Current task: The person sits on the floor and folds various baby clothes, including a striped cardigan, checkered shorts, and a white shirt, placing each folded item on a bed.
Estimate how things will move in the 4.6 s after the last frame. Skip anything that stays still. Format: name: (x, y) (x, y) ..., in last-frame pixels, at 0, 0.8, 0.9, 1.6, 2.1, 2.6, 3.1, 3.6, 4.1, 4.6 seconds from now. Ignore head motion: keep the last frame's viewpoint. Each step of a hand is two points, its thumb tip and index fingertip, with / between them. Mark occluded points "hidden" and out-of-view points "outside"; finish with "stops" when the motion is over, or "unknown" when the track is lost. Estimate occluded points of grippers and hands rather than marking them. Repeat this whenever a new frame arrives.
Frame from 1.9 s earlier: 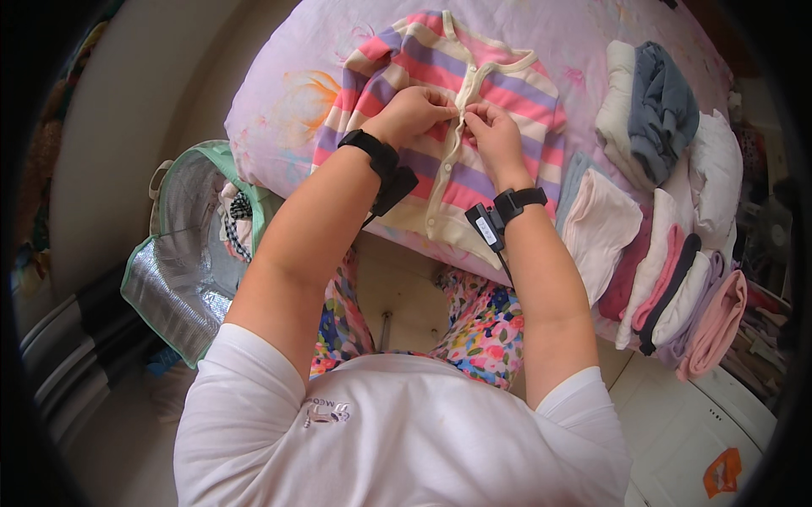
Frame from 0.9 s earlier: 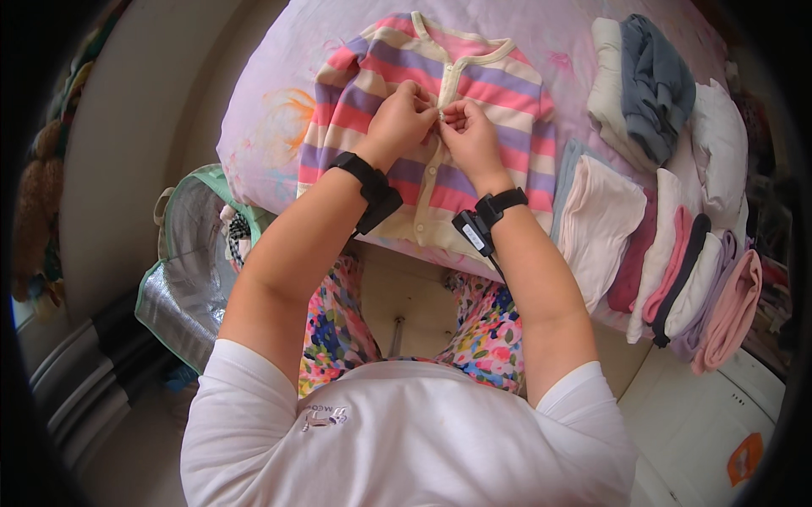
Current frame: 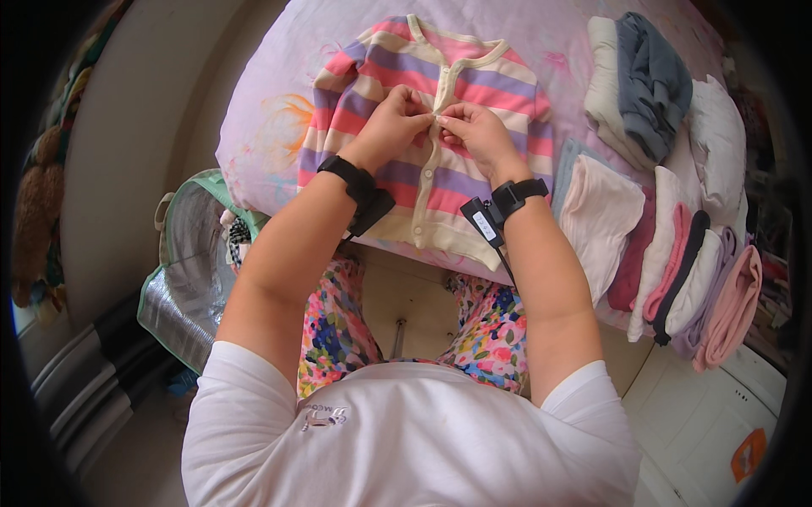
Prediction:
left hand: (433, 115)/(422, 106) (434, 73)/(431, 68) (444, 81)/(439, 81) (453, 78)/(451, 82) (448, 78)/(451, 82) (451, 82)/(450, 84) (449, 84)/(449, 85) (456, 87)/(445, 80) (296, 124)/(286, 134) (175, 95)/(162, 97)
right hand: (440, 118)/(440, 119) (450, 69)/(460, 72) (447, 68)/(462, 71) (457, 81)/(455, 81) (459, 82)/(454, 81) (452, 87)/(455, 86) (454, 84)/(452, 88) (461, 85)/(452, 86) (478, 144)/(477, 137) (455, 236)/(469, 213)

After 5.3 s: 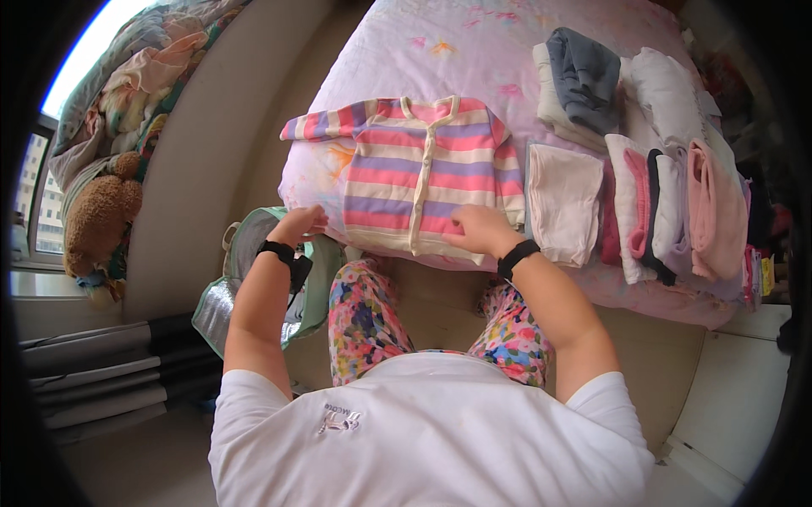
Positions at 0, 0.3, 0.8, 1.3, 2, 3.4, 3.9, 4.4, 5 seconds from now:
left hand: (323, 204)/(327, 217) (308, 145)/(320, 157) (365, 140)/(357, 123) (369, 144)/(364, 139) (343, 151)/(339, 140) (444, 186)/(422, 177) (424, 219)/(420, 207) (442, 220)/(450, 194) (437, 223)/(446, 199)
right hand: (454, 238)/(460, 225) (471, 222)/(472, 206) (468, 221)/(470, 206) (467, 224)/(467, 205) (465, 180)/(471, 179) (456, 186)/(463, 189) (460, 193)/(465, 185) (507, 195)/(514, 189) (468, 214)/(464, 209)

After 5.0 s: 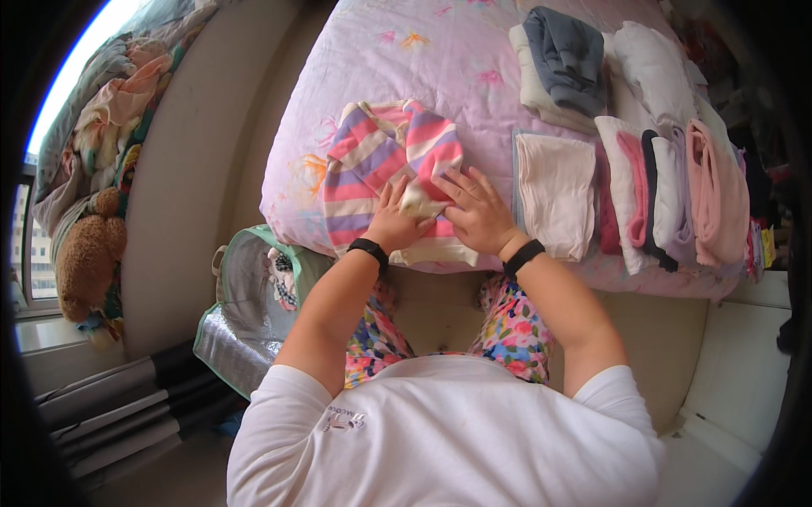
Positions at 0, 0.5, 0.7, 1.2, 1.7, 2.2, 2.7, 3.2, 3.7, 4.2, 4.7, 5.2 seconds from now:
pink, purple and cream striped cardigan: (396, 175) (395, 178) (407, 181) (408, 179) (417, 183) (429, 181) (414, 170) (427, 179) (427, 179) (420, 183) (418, 185) (413, 176)
left hand: (425, 225)/(432, 199) (443, 225)/(429, 203) (436, 153)/(437, 152) (397, 188)/(392, 188) (422, 144)/(411, 156) (464, 101)/(455, 102) (463, 227)/(474, 207) (452, 108)/(447, 118) (454, 150)/(441, 159) (443, 154)/(442, 163) (432, 160)/(422, 163) (405, 173)/(404, 184)
right hand: (456, 216)/(451, 211) (463, 205)/(451, 194) (469, 211)/(457, 199) (449, 168)/(458, 154) (465, 156)/(461, 175) (473, 160)/(461, 174) (477, 152)/(457, 155) (471, 166)/(451, 172) (460, 180)/(445, 187) (472, 157)/(463, 164) (472, 159)/(464, 164) (462, 168)/(457, 163)

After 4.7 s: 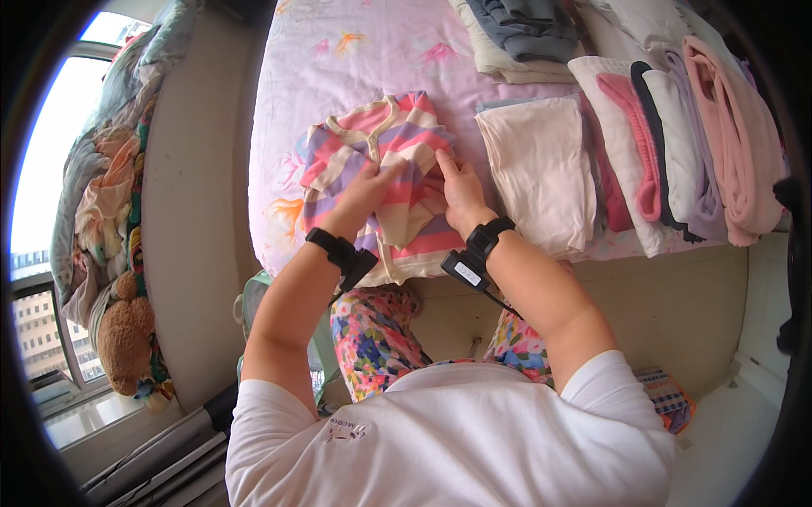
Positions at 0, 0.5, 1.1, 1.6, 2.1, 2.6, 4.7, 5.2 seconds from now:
pink, purple and cream striped cardigan: (391, 196) (383, 191) (383, 192) (372, 181) (367, 205) (380, 198) (534, 186) (534, 186)
left hand: (397, 167)/(392, 169) (371, 191)/(378, 199) (333, 167)/(306, 156) (317, 125)/(315, 117) (312, 231)/(313, 214) (335, 225)/(332, 220) (338, 322)/(326, 303) (323, 350)/(320, 342)
right hand: (440, 152)/(436, 157) (433, 165)/(428, 159) (435, 159)/(457, 147) (421, 106)/(425, 98) (463, 175)/(445, 171) (433, 172)/(451, 171) (420, 275)/(419, 251) (413, 265)/(412, 244)

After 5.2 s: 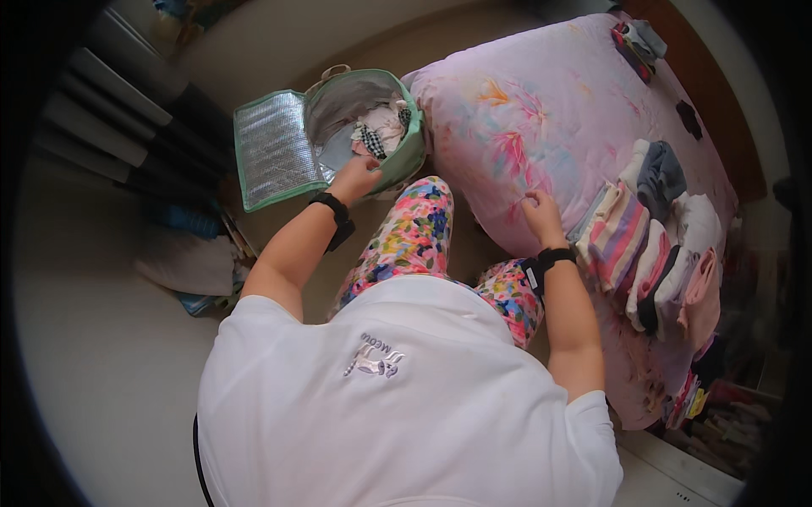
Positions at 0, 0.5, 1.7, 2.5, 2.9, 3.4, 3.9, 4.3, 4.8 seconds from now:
black and white checkered pants: (372, 139) (393, 128) (546, 134) (620, 248) (607, 242) (608, 239) (570, 232) (587, 220) (579, 227)
left hand: (378, 171)/(374, 166) (398, 139)/(380, 130) (633, 57)/(617, 36) (640, 130)/(650, 142) (588, 188)/(614, 166) (606, 178)/(630, 189) (625, 184)/(643, 184) (609, 176)/(618, 160) (628, 203)/(627, 184)
right hand: (523, 200)/(528, 193) (513, 201)/(516, 196) (569, 158)/(583, 140) (699, 245)/(708, 236) (674, 215)/(683, 200) (681, 194)/(692, 176) (658, 194)/(640, 173) (646, 214)/(649, 193) (631, 216)/(651, 192)

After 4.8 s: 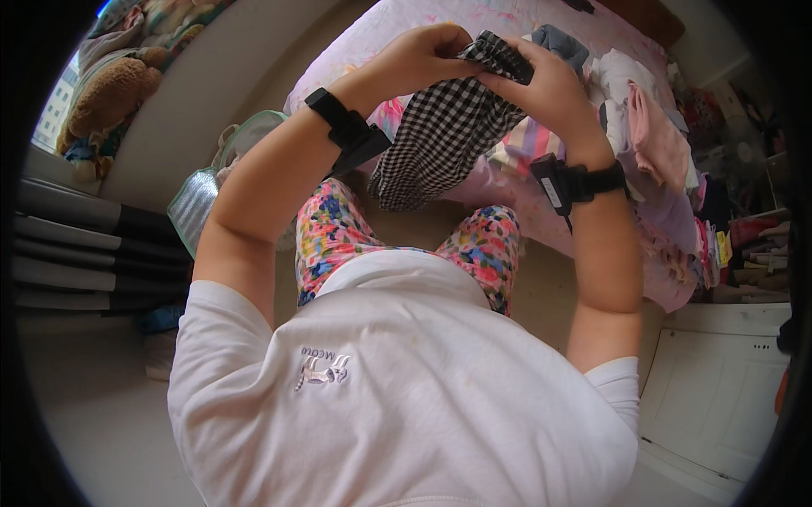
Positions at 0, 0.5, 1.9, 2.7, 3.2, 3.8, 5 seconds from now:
black and white checkered pants: (447, 127) (471, 117) (446, 121) (468, 121) (446, 122) (497, 97) (542, 122)
left hand: (478, 71)/(470, 58) (416, 156)/(422, 143) (344, 106)/(338, 117) (425, 107)/(415, 105) (414, 112)/(409, 126) (487, 64)/(477, 55) (467, 130)/(465, 118)
right hand: (486, 79)/(499, 47) (527, 64)/(510, 47) (563, 109)/(554, 115) (526, 95)/(524, 102) (434, 149)/(443, 126) (530, 101)/(531, 88) (556, 148)/(567, 128)

